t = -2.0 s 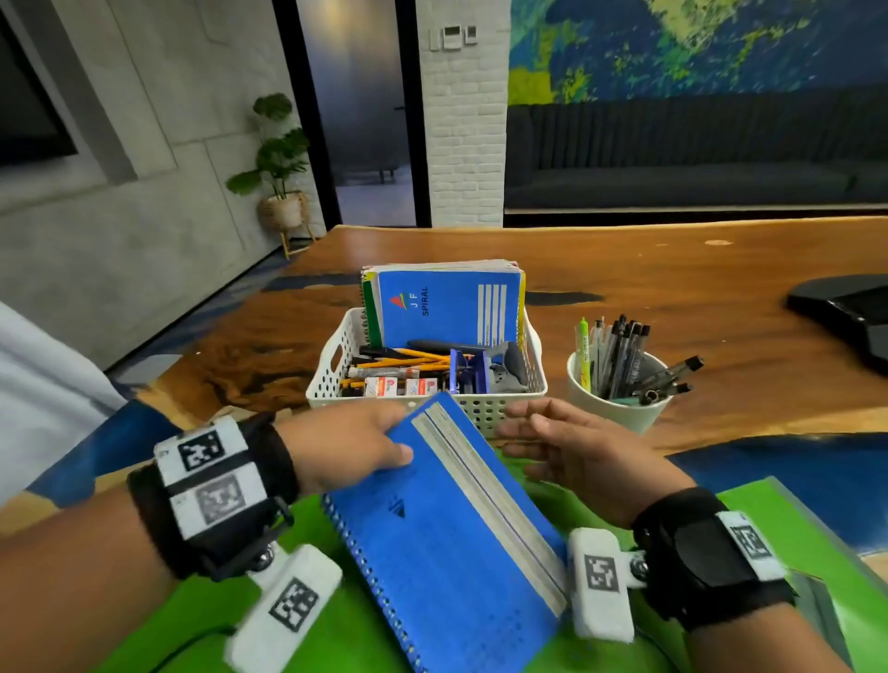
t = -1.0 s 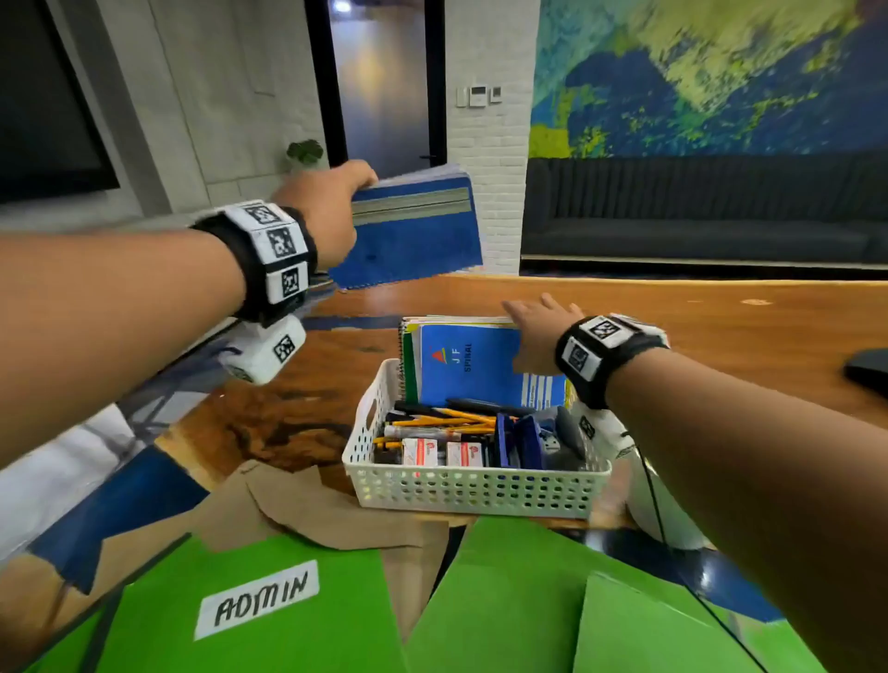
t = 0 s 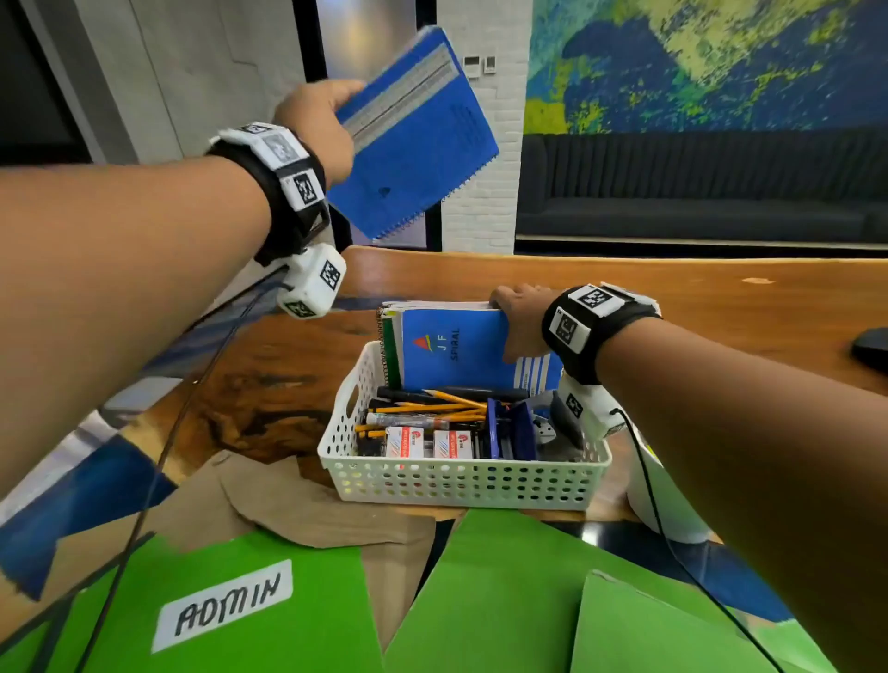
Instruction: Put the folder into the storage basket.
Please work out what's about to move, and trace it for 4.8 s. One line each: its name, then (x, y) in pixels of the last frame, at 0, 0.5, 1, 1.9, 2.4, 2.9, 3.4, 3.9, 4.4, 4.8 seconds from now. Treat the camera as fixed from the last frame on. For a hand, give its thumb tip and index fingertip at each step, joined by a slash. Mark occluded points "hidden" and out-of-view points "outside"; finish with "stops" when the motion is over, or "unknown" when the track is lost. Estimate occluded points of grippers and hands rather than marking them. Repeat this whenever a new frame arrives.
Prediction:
blue spiral notebook: (413, 136) (484, 301) (478, 312) hidden hidden hidden hidden hidden hidden hidden
green folder labeled H.R. 10: (659, 631) (659, 631) (659, 631) (659, 631) outside (706, 659) (336, 504) (91, 591) (47, 637) outside
white storage basket with stationery: (465, 451) (465, 451) (465, 451) (465, 451) (465, 451) (465, 451) (456, 454) (447, 458) (449, 475) outside
left hand: (345, 137)/(377, 95) (433, 305)/(475, 297) (445, 364)/(472, 316) outside outside outside outside outside outside outside
right hand: (502, 363)/(494, 310) (513, 357)/(503, 319) (505, 349)/(501, 303) outside outside outside outside (509, 499)/(488, 457) (513, 483)/(495, 481) outside

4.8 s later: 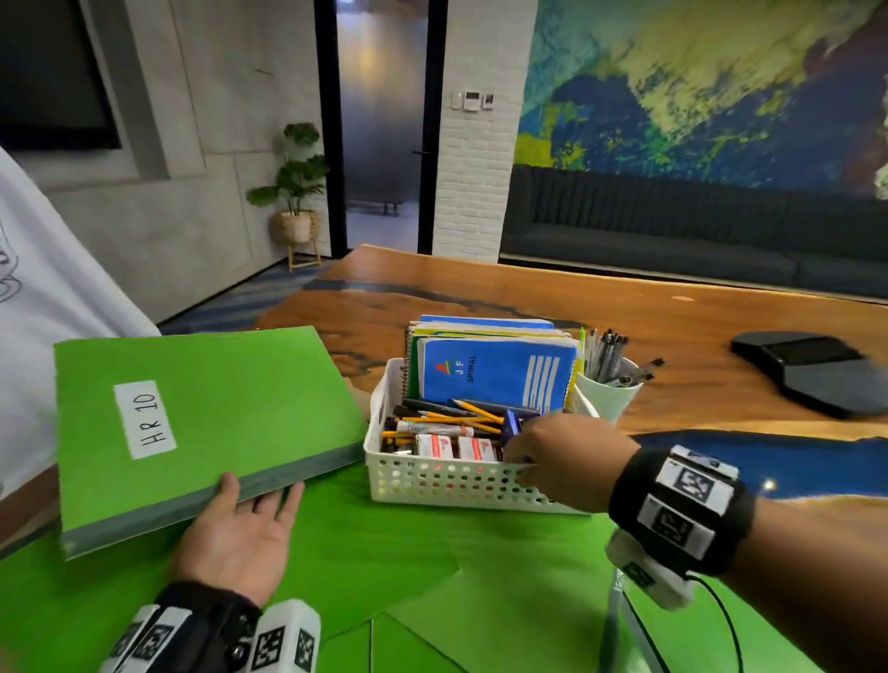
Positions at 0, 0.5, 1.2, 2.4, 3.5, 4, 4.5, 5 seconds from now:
green folder labeled H.R. 10: (205, 427) (277, 224) (479, 283) (493, 281) (493, 281) hidden hidden hidden
white storage basket with stationery: (479, 451) (495, 458) stops
green folder labeled ADMIN: (340, 562) (340, 562) (340, 562) (313, 508) (499, 162) (508, 280) (498, 282) (498, 282)
left hand: (234, 474)/(237, 472) (263, 317)/(254, 315) (406, 302)/(399, 304) (258, 409)/(256, 389) (368, 104)/(392, 84) (450, 235)/(465, 224) (364, 256)/(358, 236) (372, 517)/(342, 494)
right hand: (515, 474)/(506, 466) (522, 374)/(516, 304) (520, 380)/(516, 340) (509, 381)/(517, 331) (511, 385)/(516, 334) (514, 388)/(518, 340) (511, 383)/(517, 332) (510, 383)/(519, 330)

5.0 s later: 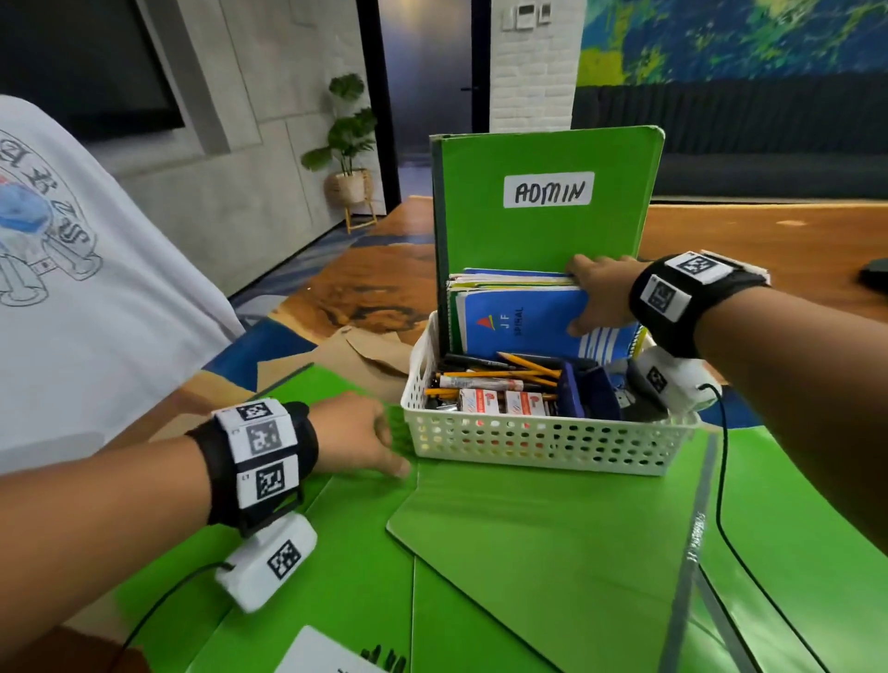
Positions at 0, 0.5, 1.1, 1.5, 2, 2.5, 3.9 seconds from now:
white storage basket with stationery: (548, 416) (548, 416) (524, 399) stops
scuffed green folder marked A: (562, 541) (562, 547) (564, 547) (537, 523) (531, 306) (443, 72) (540, 181)
left hand: (414, 472)/(385, 449) (435, 527)/(412, 486) (428, 520)/(410, 467) (349, 428)/(376, 414) (318, 150)/(363, 145) (365, 266)/(376, 244) (477, 134)/(555, 83)
right hand: (564, 331)/(575, 271) (558, 340)/(562, 258) (566, 417)/(564, 390) (573, 425)/(555, 406) (705, 293)/(603, 298) (576, 162)/(556, 166) (563, 323)/(559, 289)

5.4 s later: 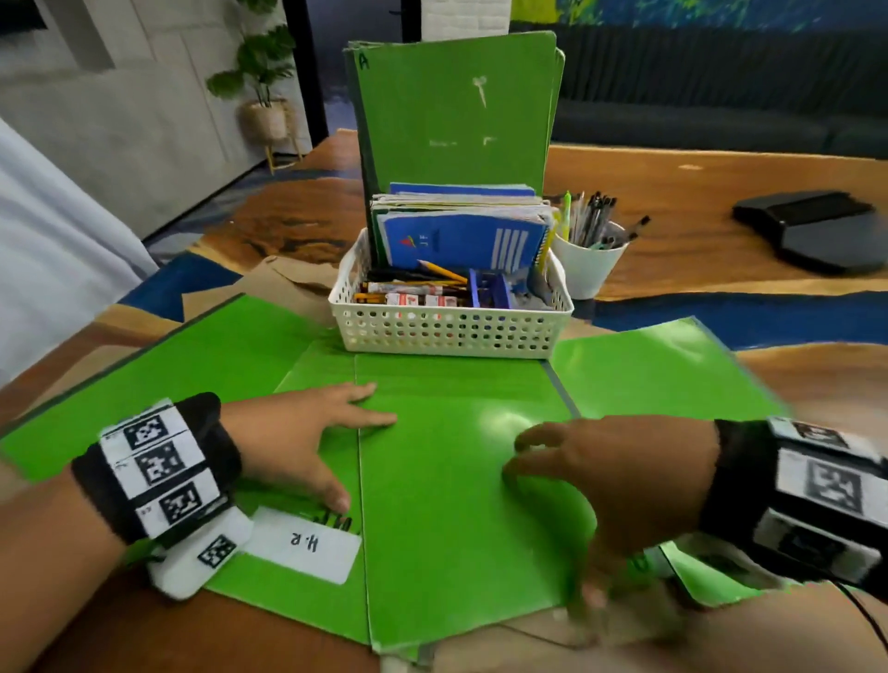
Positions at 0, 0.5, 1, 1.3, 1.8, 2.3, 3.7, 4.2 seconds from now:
green folder marked A: (472, 500) (467, 448) (437, 168) outside outside outside (451, 132) (452, 113)
left hand: (350, 514)/(403, 411) (369, 475)/(414, 404) (319, 246)/(346, 246) (290, 138)/(323, 166) (218, 87)/(217, 75) (305, 76)/(302, 69) (364, 196)/(363, 203) (344, 261)/(337, 271)

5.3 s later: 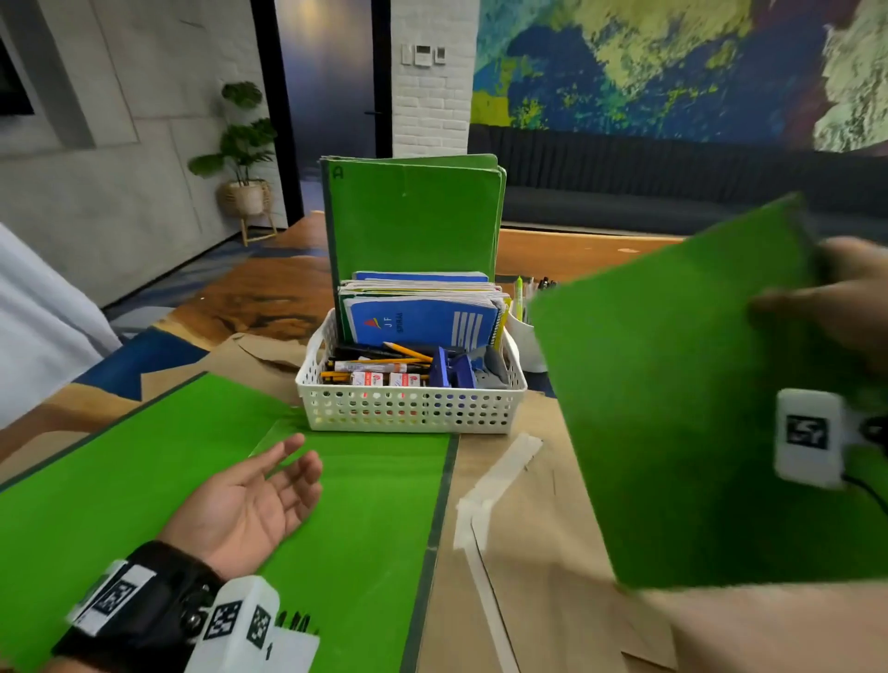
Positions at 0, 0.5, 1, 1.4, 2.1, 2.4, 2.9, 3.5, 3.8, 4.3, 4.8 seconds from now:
plain green folder: (694, 416) (346, 384) (310, 55) (397, 103) (428, 216) (408, 207) (408, 207) (408, 207) (408, 207) hidden hidden
plain green folder: (118, 486) (118, 486) (118, 486) (118, 486) (118, 486) (118, 486) (114, 474) (238, 110) (378, 102) (404, 223) (404, 224)
left hand: (283, 453)/(306, 433) (226, 330)/(332, 350) (227, 71)/outside (318, 84)/(337, 52) (395, 211)/(400, 149) (269, 277)/(258, 254) (180, 424)/(144, 406) (124, 59)/(134, 35) (279, 114)/(271, 64) (335, 240)/(331, 242) (279, 386)/(269, 373)
right hand: (733, 309)/(755, 285) (350, 516)/(329, 456) (463, 301)/(465, 279) (448, 321)/(455, 288) (447, 323)/(454, 291) (447, 318)/(459, 289) (445, 318)/(458, 288) (448, 329)/(453, 286) (449, 335)/(452, 290) (452, 333)/(455, 293) (421, 302)/(452, 285)

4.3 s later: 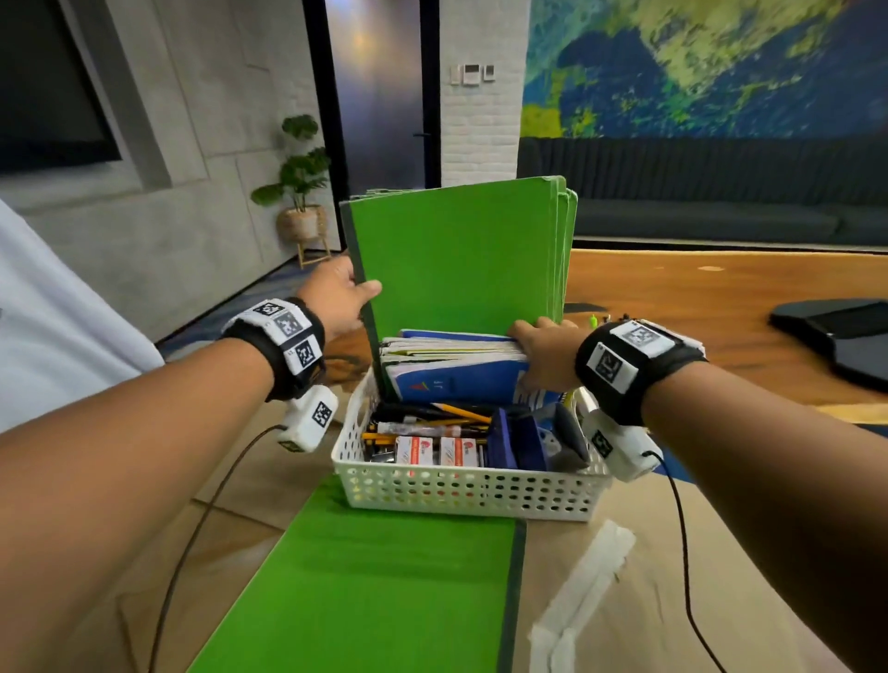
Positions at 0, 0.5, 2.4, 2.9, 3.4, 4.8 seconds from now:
green folder labeled H.R: (382, 590) (382, 590) (279, 146) (418, 100) (444, 171) (456, 270)
left hand: (378, 283)/(375, 285) (313, 458)/(302, 444) unknown
right hand: (515, 388)/(516, 338) (478, 358)/(513, 329) (454, 333)/(406, 266) (443, 324)/(431, 274) (466, 373)/(483, 336) (655, 477)/(649, 471)

